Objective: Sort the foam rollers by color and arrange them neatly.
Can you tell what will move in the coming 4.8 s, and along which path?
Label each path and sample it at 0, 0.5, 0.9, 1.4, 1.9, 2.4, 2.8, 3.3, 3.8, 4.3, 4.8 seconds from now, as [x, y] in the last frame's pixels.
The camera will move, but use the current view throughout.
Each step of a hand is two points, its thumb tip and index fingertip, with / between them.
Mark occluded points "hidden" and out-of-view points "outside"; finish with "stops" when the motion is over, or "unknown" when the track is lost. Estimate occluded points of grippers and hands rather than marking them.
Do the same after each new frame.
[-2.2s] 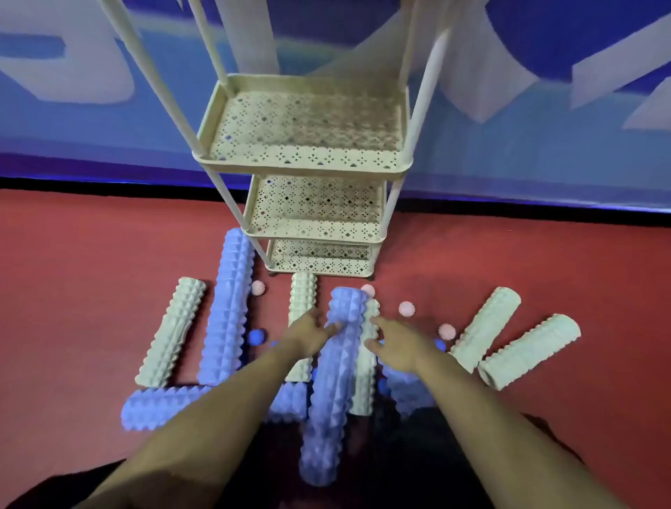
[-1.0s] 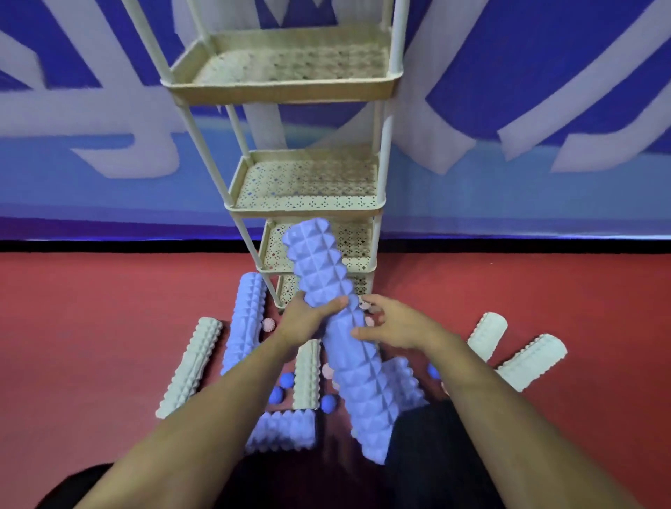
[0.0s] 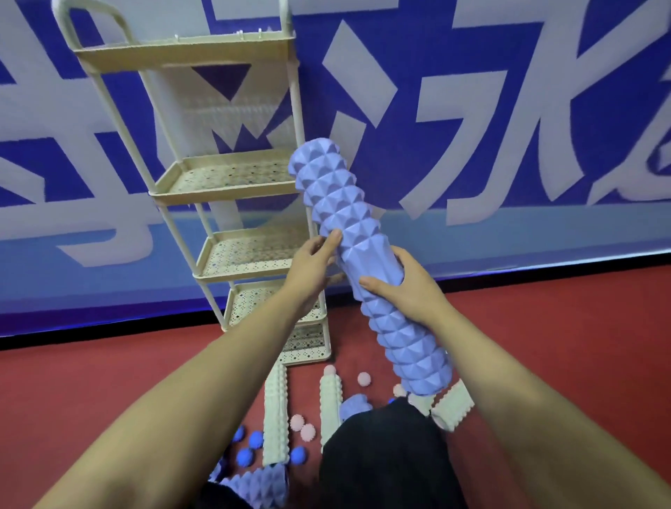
long blue foam roller: [369, 264] [468, 382] [494, 434] [481, 443] [466, 432] [424, 395] [434, 402] [426, 384] stops
long blue foam roller: [356, 407] [356, 407] [356, 407] [401, 463] [399, 446] [403, 424] [406, 424] [416, 407] [460, 381] [457, 390] [451, 372]
short pale green foam roller: [421, 402] [421, 402] [421, 402] [421, 402] [421, 402] [367, 357] [364, 374] stops
short pale green foam roller: [454, 405] [454, 405] [454, 405] [454, 405] [448, 374] [390, 359] [390, 365] stops
left hand: [341, 234]/[344, 241] [394, 330]/[387, 330] [393, 378]/[375, 375] [374, 400]/[360, 407] [384, 387]/[366, 401] [384, 370]/[367, 378] [385, 369]/[369, 377] [382, 349]/[374, 364] [383, 354]/[365, 362] [369, 363]/[355, 367] [347, 361]/[334, 358]
right hand: [360, 279]/[378, 253] [451, 371]/[471, 376] [479, 422]/[512, 442] [468, 442]/[491, 457] [448, 434]/[485, 428] [420, 414]/[433, 381] [436, 413]/[443, 397] [408, 414]/[411, 395] [444, 375]/[469, 372] [447, 389]/[462, 385] [416, 368]/[423, 354]

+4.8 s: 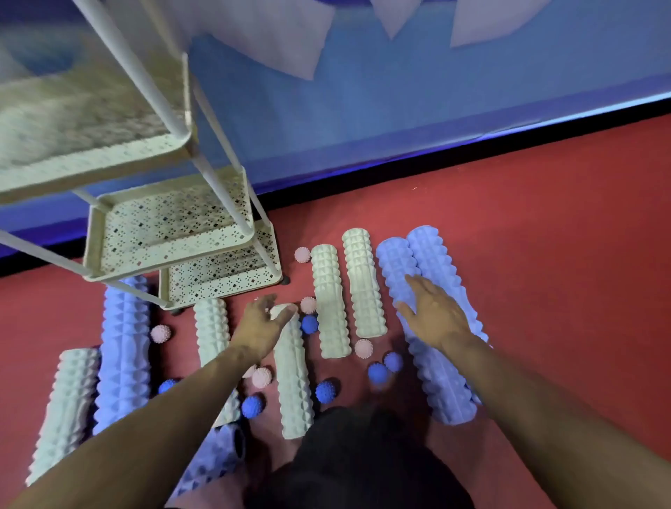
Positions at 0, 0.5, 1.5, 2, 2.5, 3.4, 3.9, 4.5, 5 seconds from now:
long blue foam roller: [208, 462] [208, 462] [137, 491] [135, 493] [135, 390] [168, 194] [388, 227] [464, 296] [448, 313]
left hand: [294, 306]/[277, 299] [148, 372]/[134, 358] [188, 482]/[187, 443] [184, 466]/[185, 441] [121, 375]/[93, 363] unknown
right hand: [399, 302]/[410, 277] [238, 323]/[250, 290] [209, 405]/[221, 381] [194, 400]/[208, 385] [128, 336]/[140, 283] unknown

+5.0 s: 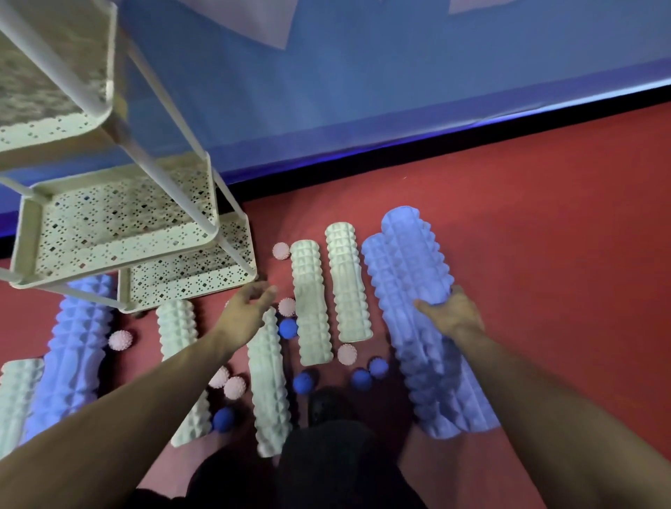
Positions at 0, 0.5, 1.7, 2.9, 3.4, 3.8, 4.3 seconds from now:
long blue foam roller: [68, 362] [68, 362] [68, 388] outside hidden hidden [431, 312]
left hand: [277, 285]/[273, 285] [232, 291]/[228, 286] [96, 390]/[55, 414] unknown
right hand: [416, 300]/[449, 294] [378, 299]/[402, 274] [197, 347]/[215, 328] unknown

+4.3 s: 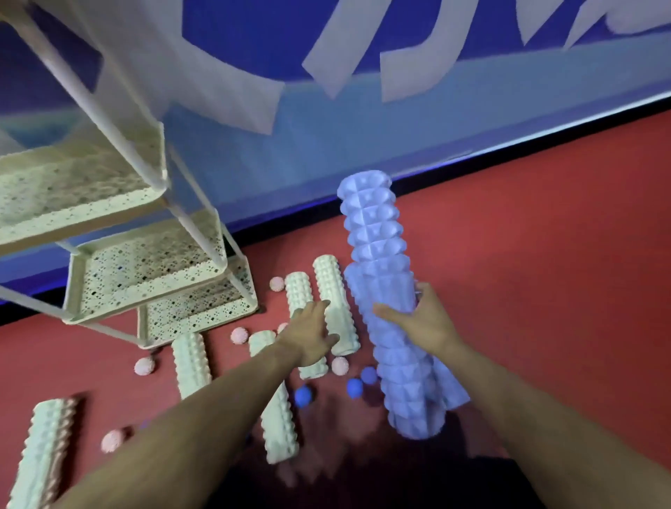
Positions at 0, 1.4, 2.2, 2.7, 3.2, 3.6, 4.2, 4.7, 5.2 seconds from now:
long blue foam roller: [390, 304] [390, 320] [353, 343] [349, 341] [350, 343] [346, 333] stops
short pale green foam roller: [305, 320] [288, 324] [272, 314] stops
short pale green foam roller: [335, 302] [317, 308] [296, 303] stops
left hand: [338, 336]/[325, 299] [330, 400]/[330, 386] [311, 367]/[318, 334] [310, 372]/[309, 333] [307, 371]/[308, 333] [305, 373]/[305, 333] [307, 359]/[300, 329] [257, 385]/[249, 355] [145, 476]/[147, 440]
right hand: [372, 310]/[398, 298] [378, 315]/[395, 312] [337, 347]/[361, 342] [343, 342]/[369, 325] [342, 372]/[348, 338] [354, 363]/[349, 324] [345, 352]/[352, 324] [316, 365]/[326, 337] [216, 470]/[246, 421]

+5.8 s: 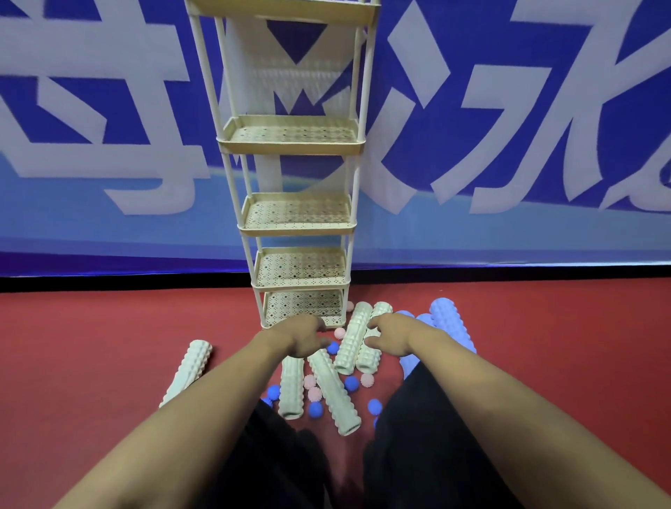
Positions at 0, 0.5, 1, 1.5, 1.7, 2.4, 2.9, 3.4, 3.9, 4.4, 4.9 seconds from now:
short pale green foam roller: [291, 383] [291, 383] [291, 383] [291, 375] [290, 373] [325, 338] [362, 300] [422, 274] [417, 313] [412, 352] [395, 352]
left hand: [330, 340]/[322, 331] [312, 346]/[305, 346] [300, 367]/[285, 368] [304, 368]/[288, 375] [304, 367]/[290, 373] [340, 324]/[329, 344] [365, 291]/[365, 301] [413, 278]/[419, 286] [402, 324]/[408, 328] [384, 409]/[390, 401] [356, 397]/[354, 396]
right hand: [367, 339]/[369, 324] [352, 342]/[355, 332] [335, 362]/[341, 364] [330, 368]/[338, 369] [328, 367]/[332, 370] [332, 326]/[334, 338] [366, 305]/[367, 294] [415, 284]/[422, 283] [410, 335]/[418, 331] [406, 380]/[418, 381] [392, 382]/[402, 378]

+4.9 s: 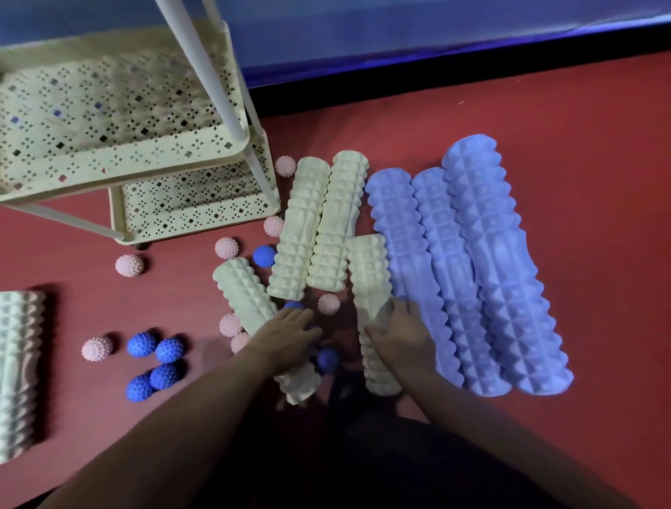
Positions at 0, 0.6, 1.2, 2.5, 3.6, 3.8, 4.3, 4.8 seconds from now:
short pale green foam roller: [375, 313] [375, 310] [379, 353] stops
short pale green foam roller: [299, 228] [299, 228] [299, 228] [293, 227] [347, 234] [354, 234] [332, 244] [321, 260]
short pale green foam roller: [338, 220] [338, 220] [338, 220] [344, 232] [390, 263] stops
left hand: [311, 353]/[308, 344] [323, 306]/[336, 270] [302, 313]/[310, 269] [306, 272]/[278, 256] [365, 331]/[337, 283] [338, 350]/[335, 290] [283, 297]/[279, 285] [324, 270]/[317, 270]
right hand: [370, 324]/[388, 308] [358, 312]/[361, 284] [360, 301]/[366, 273] [326, 280]/[339, 275] [321, 264]/[346, 244] [335, 261]/[361, 240] [312, 267]/[339, 248] [323, 278]/[332, 261]

